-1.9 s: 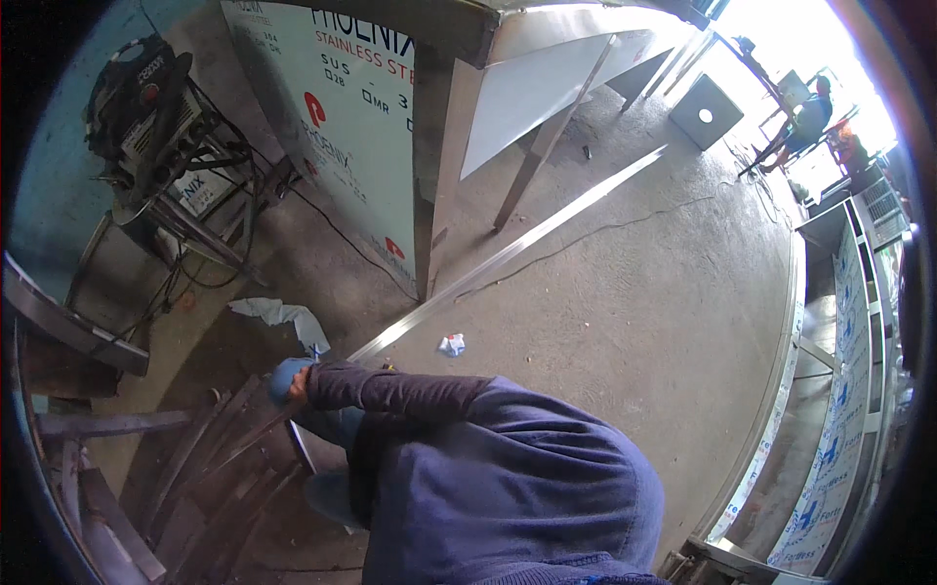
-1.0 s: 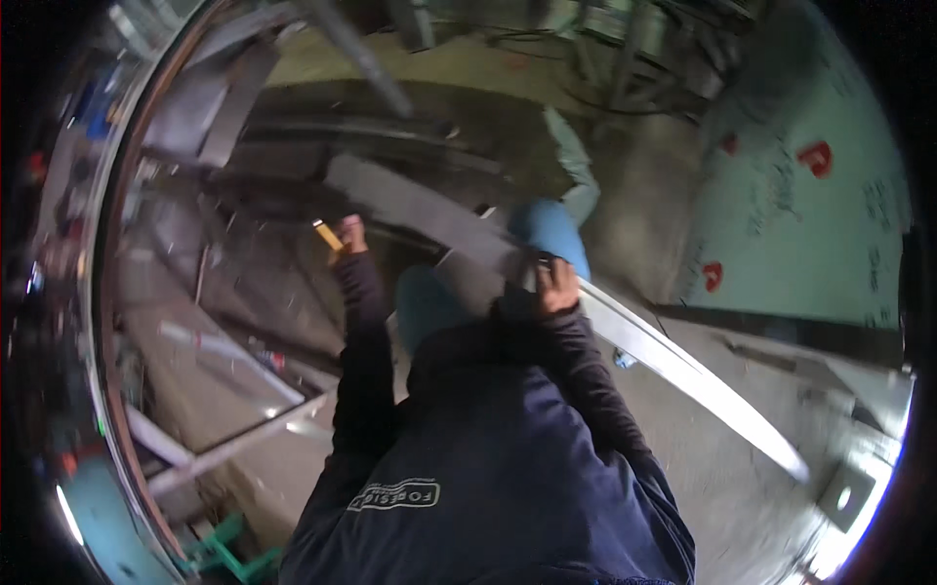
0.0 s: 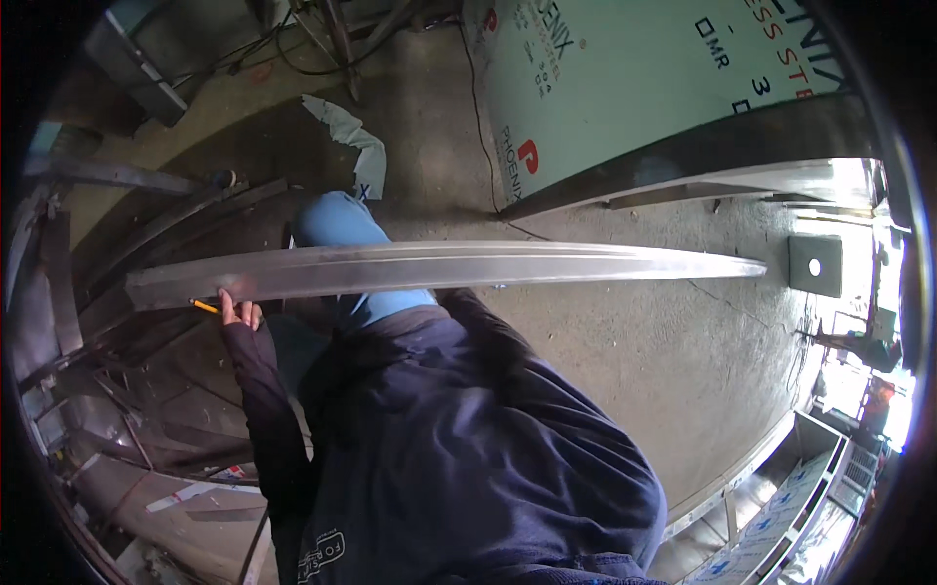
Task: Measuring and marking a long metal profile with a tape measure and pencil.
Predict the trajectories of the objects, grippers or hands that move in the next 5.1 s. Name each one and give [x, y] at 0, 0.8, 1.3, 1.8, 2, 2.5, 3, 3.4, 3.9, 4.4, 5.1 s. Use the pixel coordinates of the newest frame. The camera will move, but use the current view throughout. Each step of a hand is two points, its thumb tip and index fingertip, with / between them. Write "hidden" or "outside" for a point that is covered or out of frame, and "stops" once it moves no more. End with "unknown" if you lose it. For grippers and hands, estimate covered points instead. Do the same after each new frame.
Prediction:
long steel profile: [454, 265] [752, 331] [807, 491] hidden hidden hidden outside outside outside hidden hidden
yellow pencil: [206, 307] [151, 356] hidden hidden hidden outside hidden hidden hidden hidden outside
black and yellow tape measure: [518, 322] [551, 339] [758, 435] [765, 444] [754, 462] outside [687, 555] [625, 567] [636, 580] [757, 524] [771, 491]
left hand: [216, 291]/[233, 284] [169, 329]/[208, 323] unknown
right hand: [428, 301]/[426, 275] [568, 317]/[552, 319] [785, 424]/[770, 413] [788, 413]/[773, 415] [775, 431]/[760, 440] outside [701, 548]/[681, 542] [644, 553]/[618, 555] [655, 565]/[632, 572] [784, 506]/[760, 506] [793, 476]/[782, 469]

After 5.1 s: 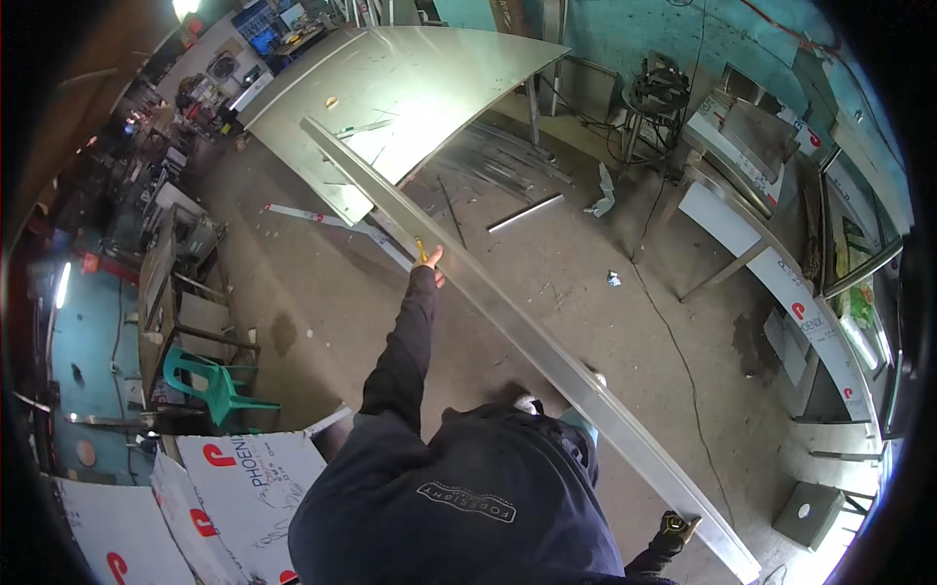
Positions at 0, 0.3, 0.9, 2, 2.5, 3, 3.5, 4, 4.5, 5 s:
long steel profile: [512, 325] [511, 315] [500, 286] [473, 275] [437, 246] [434, 214] [434, 214] [434, 214] [434, 214] [408, 216]
yellow pencil: [422, 250] [440, 264] [486, 284] [380, 233] hidden hidden hidden hidden [505, 372] [512, 381]
black and yellow tape measure: [674, 524] [655, 490] [545, 406] [597, 438] [569, 385] [610, 371] [623, 356] [614, 344] [610, 329] [562, 318]
left hand: [439, 247]/[431, 253] [459, 258]/[445, 265] [508, 289]/[501, 309] [395, 227]/[401, 226] [384, 439]/[390, 373] outside outside [675, 574]/[657, 583] [516, 357]/[516, 366] [529, 368]/[526, 379]
right hand: [701, 515]/[694, 503] [686, 481]/[672, 471] [552, 380]/[547, 374] [614, 404]/[606, 405] [569, 350]/[558, 363] [597, 349]/[587, 358] [607, 331]/[598, 344] [598, 322]/[593, 335] [596, 304]/[586, 316] [536, 299]/[529, 314]

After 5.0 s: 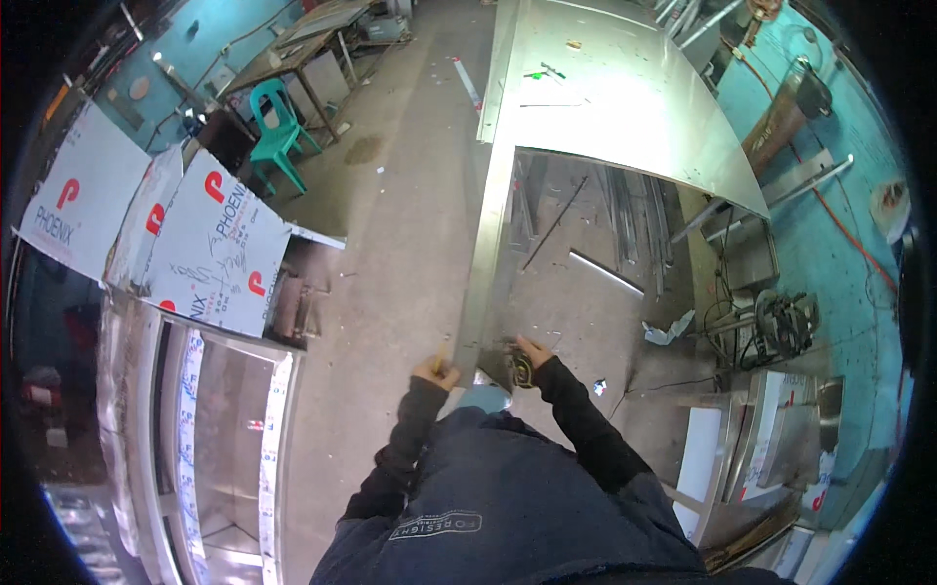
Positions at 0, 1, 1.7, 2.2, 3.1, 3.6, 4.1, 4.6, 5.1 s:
long steel profile: [498, 183] [437, 139] [525, 169] [530, 212] [551, 208] [557, 199] [550, 200] [548, 198] [549, 192]
yellow pencil: [438, 363] [311, 351] [451, 407] [479, 397] [497, 403] stops
black and yellow tape measure: [520, 369] [446, 229] [520, 275] [545, 292] [569, 301] [572, 294] [568, 299] [567, 299] [564, 292]
left hand: [458, 370]/[448, 373] [359, 328]/[328, 328] [466, 386]/[470, 386] [488, 388]/[503, 384] [511, 391]/[526, 384] [509, 392]/[523, 386] [507, 390]/[519, 383] stops
right hand: [521, 336]/[506, 338] [416, 175]/[410, 208] [493, 260]/[485, 265] [520, 280]/[518, 285] [542, 295]/[540, 307] [539, 284]/[545, 300] [534, 287]/[542, 303] [534, 289]/[539, 305] [531, 278]/[535, 297]

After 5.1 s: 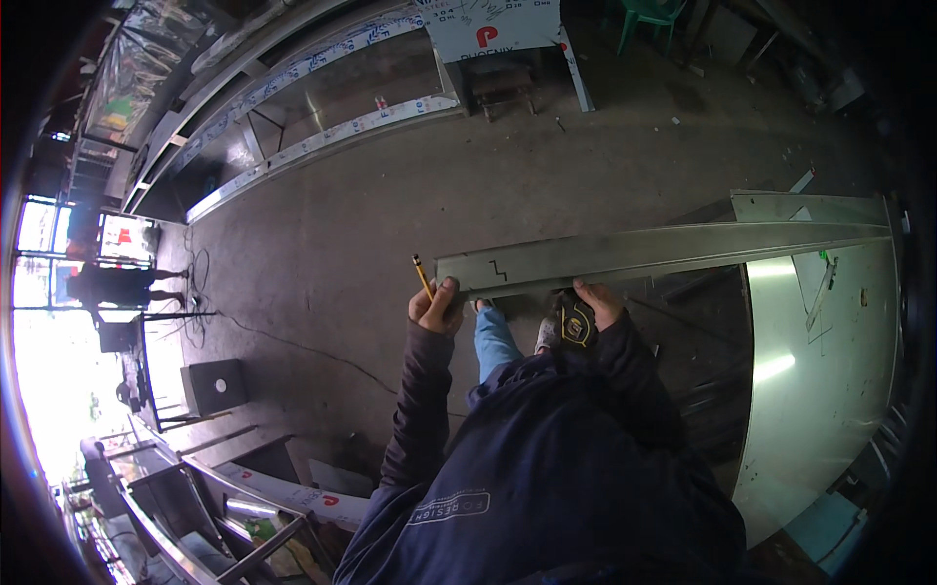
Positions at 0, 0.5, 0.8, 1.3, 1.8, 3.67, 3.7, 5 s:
long steel profile: [659, 249] [665, 233] [662, 239] [703, 286] [711, 232] [732, 264] [732, 263] [733, 240]
yellow pencil: [423, 278] [408, 265] [405, 281] [416, 271] [426, 263] [499, 309] [500, 309] [492, 296]
black and yellow tape measure: [574, 323] [588, 324] [603, 321] [588, 347] [551, 287] hidden hidden hidden
left hand: [446, 280]/[452, 292] [437, 266]/[447, 272] [433, 280]/[445, 284] [451, 340]/[462, 319] [454, 267]/[446, 276] [497, 316]/[490, 325] [496, 316]/[490, 325] [487, 312]/[487, 314]
right hand: [577, 278]/[562, 291] [593, 281]/[576, 277] [619, 282]/[594, 267] [620, 309]/[586, 288] [587, 247]/[569, 255] [534, 317]/[527, 323] [533, 318]/[529, 322] [517, 296]/[524, 301]

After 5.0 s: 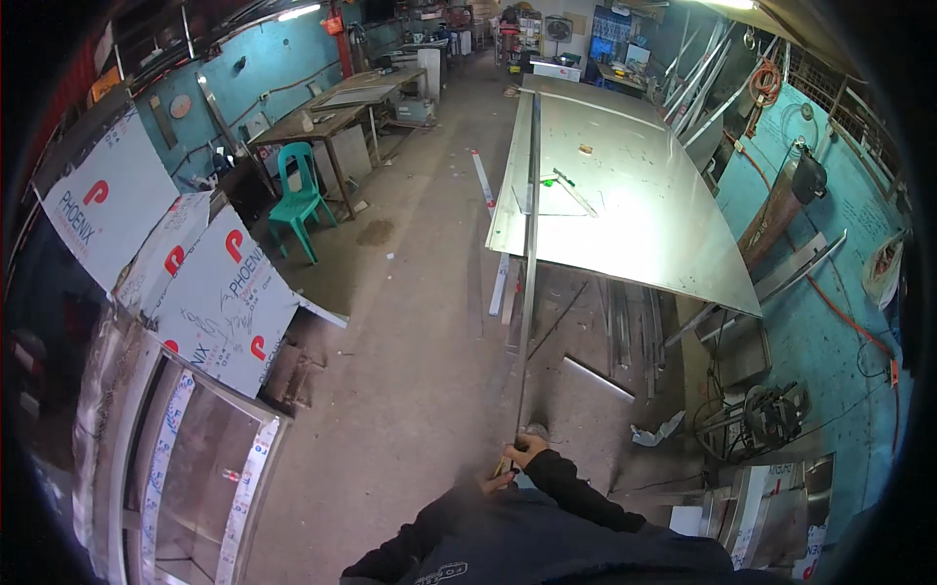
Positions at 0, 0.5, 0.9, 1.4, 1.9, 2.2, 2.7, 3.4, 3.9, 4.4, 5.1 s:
long steel profile: [530, 263] [531, 265] [533, 298] [509, 352] [449, 316] [451, 301] [459, 290] [470, 284] [476, 286] stops
yellow pencil: [499, 468] [497, 467] [496, 464] [456, 458] [368, 441] [360, 438] [359, 448] [376, 447] [385, 450] [386, 453] [377, 455]
black and yellow tape measure: hidden hidden hidden [515, 475] [523, 473] [524, 451] [529, 395] [492, 394] [505, 408] [507, 411] hidden
left hand: [512, 475]/[511, 478] [511, 476]/[506, 486] [513, 478]/[509, 475] [483, 467]/[475, 460] [398, 438]/[389, 437] [387, 432]/[383, 433] [388, 436]/[380, 437] [409, 433]/[399, 433] [418, 435]/[408, 436] [419, 438]/[410, 440] [413, 441]/[408, 444]
right hand: [507, 449]/[510, 446] [507, 447]/[511, 450] [519, 447]/[516, 449] [504, 451]/[494, 447] [507, 449]/[500, 451] [509, 427]/[503, 430] [506, 388]/[505, 392] [494, 411]/[441, 376] [511, 422]/[456, 390] [513, 426]/[457, 393] [611, 300]/[590, 311]

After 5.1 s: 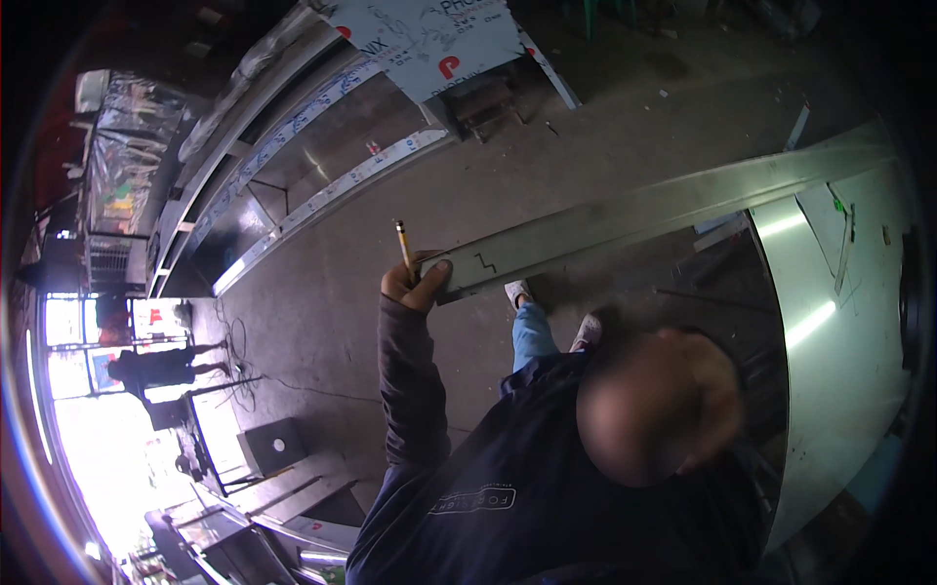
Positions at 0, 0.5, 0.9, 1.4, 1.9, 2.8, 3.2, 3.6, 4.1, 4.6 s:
long steel profile: [659, 208] [662, 199] [648, 196] [652, 194] [671, 223] [679, 217] [678, 213] [676, 209] stops
yellow pencil: [404, 249] [401, 241] [402, 235] [403, 232] [438, 265] [435, 261] [434, 257] [431, 254] stops
black and yellow tape measure: hidden hidden [658, 325] [662, 287] [644, 290] [647, 287] [646, 283] stops
left hand: [442, 267]/[445, 262] [437, 257]/[438, 252] [437, 250]/[438, 245] [438, 248]/[438, 244] [465, 280]/[467, 282] [461, 274]/[463, 276] [462, 270]/[464, 275] [459, 267]/[461, 271] stops
right hand: [659, 463]/[609, 447] [758, 435]/[713, 443] [669, 293]/[643, 279] [681, 243]/[656, 236] [658, 249]/[648, 246] [660, 247]/[645, 247] [660, 247]/[646, 245] [662, 239]/[648, 240] stops

